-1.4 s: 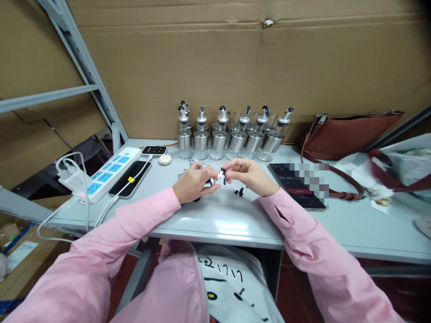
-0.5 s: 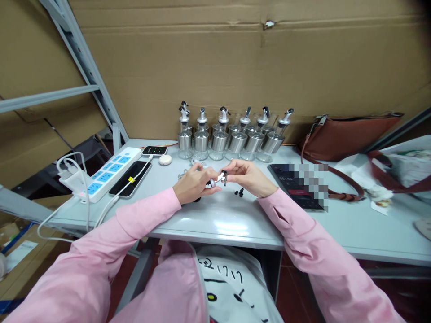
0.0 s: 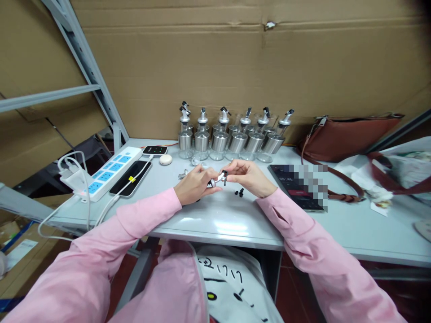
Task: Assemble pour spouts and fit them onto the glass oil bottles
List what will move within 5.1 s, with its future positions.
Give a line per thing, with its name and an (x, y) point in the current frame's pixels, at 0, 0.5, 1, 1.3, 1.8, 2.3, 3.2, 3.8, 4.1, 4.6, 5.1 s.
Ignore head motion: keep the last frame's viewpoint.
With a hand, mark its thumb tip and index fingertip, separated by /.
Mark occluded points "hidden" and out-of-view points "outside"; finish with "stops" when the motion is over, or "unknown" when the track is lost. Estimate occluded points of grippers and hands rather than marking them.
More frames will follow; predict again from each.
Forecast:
silver pour spout with black stopper: (216, 180) (216, 179) (217, 178) (219, 179) (234, 160) (241, 161) (251, 159) (249, 160) (267, 141) (239, 146) (236, 149)
glass oil bottle with steel sleeve: hidden hidden hidden hidden hidden hidden (220, 86) (228, 174) (228, 180) stops
left hand: (221, 190)/(215, 181) (222, 188)/(216, 177) (221, 187)/(215, 176) (221, 189)/(216, 179) (211, 145)/(209, 140) (207, 115)/(207, 108) (216, 50)/(215, 33) (229, 152)/(231, 145) (228, 164)/(225, 152) (229, 168)/(224, 140) (231, 168)/(229, 141)
right hand: (225, 181)/(228, 172) (224, 180)/(220, 168) (218, 183)/(217, 174) (227, 178)/(220, 175) (239, 152)/(234, 158) (242, 151)/(236, 156) (251, 146)/(245, 150) (249, 148)/(252, 147) (267, 142)/(272, 128) (237, 148)/(235, 132) (239, 151)/(229, 135)

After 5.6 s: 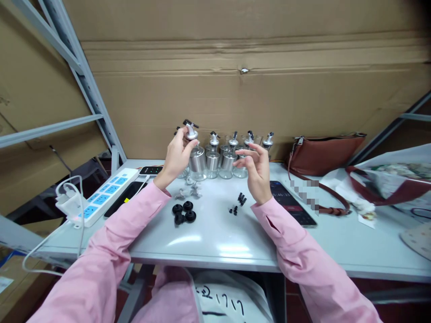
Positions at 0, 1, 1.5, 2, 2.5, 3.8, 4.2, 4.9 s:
silver pour spout body: hidden hidden hidden hidden (192, 188) (211, 192) stops
left hand: (196, 142)/(195, 132) (197, 147)/(196, 140) (194, 170)/(197, 164) (188, 187)/(196, 177) (194, 191)/(192, 187) (206, 196)/(211, 195) (211, 203)/(215, 194) (210, 202)/(216, 193)
right hand: (247, 157)/(248, 146) (230, 168)/(229, 163) (233, 168)/(232, 164) (231, 171)/(229, 167) (231, 171)/(229, 167) (212, 190)/(211, 187) (216, 188)/(215, 183) (221, 193)/(217, 183)

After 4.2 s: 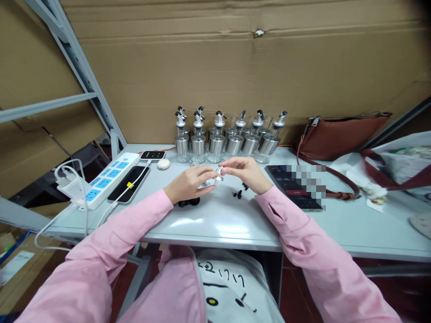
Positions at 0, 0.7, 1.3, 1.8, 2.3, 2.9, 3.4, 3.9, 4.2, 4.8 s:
small black spout tip: (234, 195) (234, 195) (232, 191) (225, 176) (223, 168) (224, 167) (226, 167) (228, 168) (227, 168) hidden
right hand: (221, 172)/(220, 166) (227, 176)/(221, 167) (231, 193)/(229, 192) (225, 177)/(226, 178) (224, 168)/(224, 169) (223, 167)/(224, 170) (225, 166)/(218, 167) (227, 168)/(219, 168) (227, 168)/(220, 168) (221, 172)/(217, 170)

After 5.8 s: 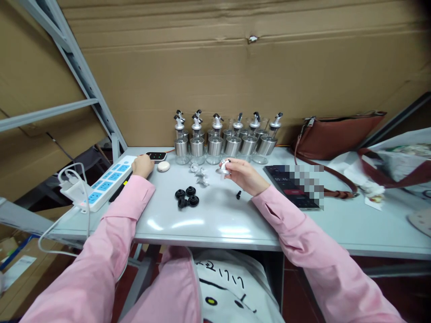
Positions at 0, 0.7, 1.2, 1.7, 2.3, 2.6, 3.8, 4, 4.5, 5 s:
silver pour spout body: (223, 169) (223, 169) (223, 169) (221, 170) (219, 173) (218, 173) (216, 174) (215, 173) (218, 180) (226, 173)
white charging cable with yellow tag: (125, 183) (125, 204) (125, 225) (109, 251) (134, 196) (149, 182) (135, 205) stops
round black spout stopper: (191, 191) (191, 191) (191, 191) (191, 191) (191, 191) (191, 191) (191, 190) (191, 185) (208, 179) (216, 170)
left hand: (153, 162)/(148, 162) (155, 174)/(147, 177) (133, 218)/(128, 212) (116, 244)/(111, 252) (142, 191)/(140, 183) (157, 172)/(161, 168) (200, 182)/(193, 189) (200, 172)/(192, 183) (217, 172)/(211, 172) (210, 176)/(215, 174)
right hand: (225, 165)/(222, 167) (224, 165)/(220, 167) (224, 165)/(220, 167) (223, 167)/(220, 168) (220, 170)/(218, 171) (220, 171)/(217, 171) (217, 173)/(216, 173) (218, 172)/(216, 172) (221, 177)/(215, 174) (227, 167)/(224, 166)

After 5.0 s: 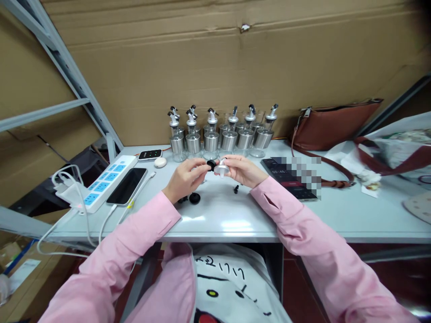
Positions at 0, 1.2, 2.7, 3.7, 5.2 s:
silver pour spout body: (222, 168) (218, 160) (215, 165) (209, 162) (207, 170)
round black spout stopper: (211, 165) (210, 165) (211, 168) (209, 166) (207, 174)
left hand: (205, 172)/(211, 170) (204, 171)/(203, 172) (207, 174)/(215, 160) (208, 175)/(209, 161) (207, 179)/(201, 181)
right hand: (222, 162)/(219, 162) (221, 157)/(221, 156) (219, 164)/(217, 162) (211, 174)/(214, 165) (211, 179)/(208, 170)

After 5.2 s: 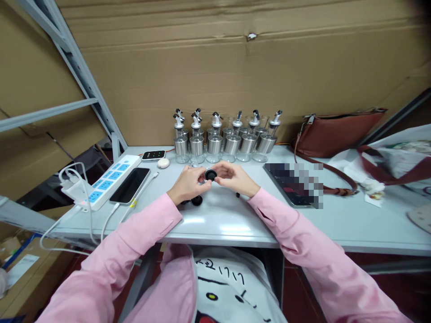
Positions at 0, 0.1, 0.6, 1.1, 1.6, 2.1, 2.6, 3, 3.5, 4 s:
black spout flip cap: hidden hidden hidden hidden hidden (244, 186) (243, 182) (243, 174) (222, 170) (224, 170)
left hand: (210, 182)/(204, 183) (209, 182)/(203, 183) (208, 184)/(201, 185) (207, 182)/(203, 183) (210, 178)/(211, 174) (215, 181)/(219, 170) (210, 183)/(216, 177) (209, 184)/(216, 178) (206, 184)/(219, 180) (204, 182)/(215, 180)
right hand: (214, 182)/(212, 172) (214, 182)/(212, 173) (215, 185)/(216, 177) (215, 184)/(218, 176) (213, 179)/(220, 171) (219, 170)/(220, 172) (235, 178)/(237, 178) (237, 169)/(238, 169) (221, 169)/(228, 166) (222, 165)/(228, 166)

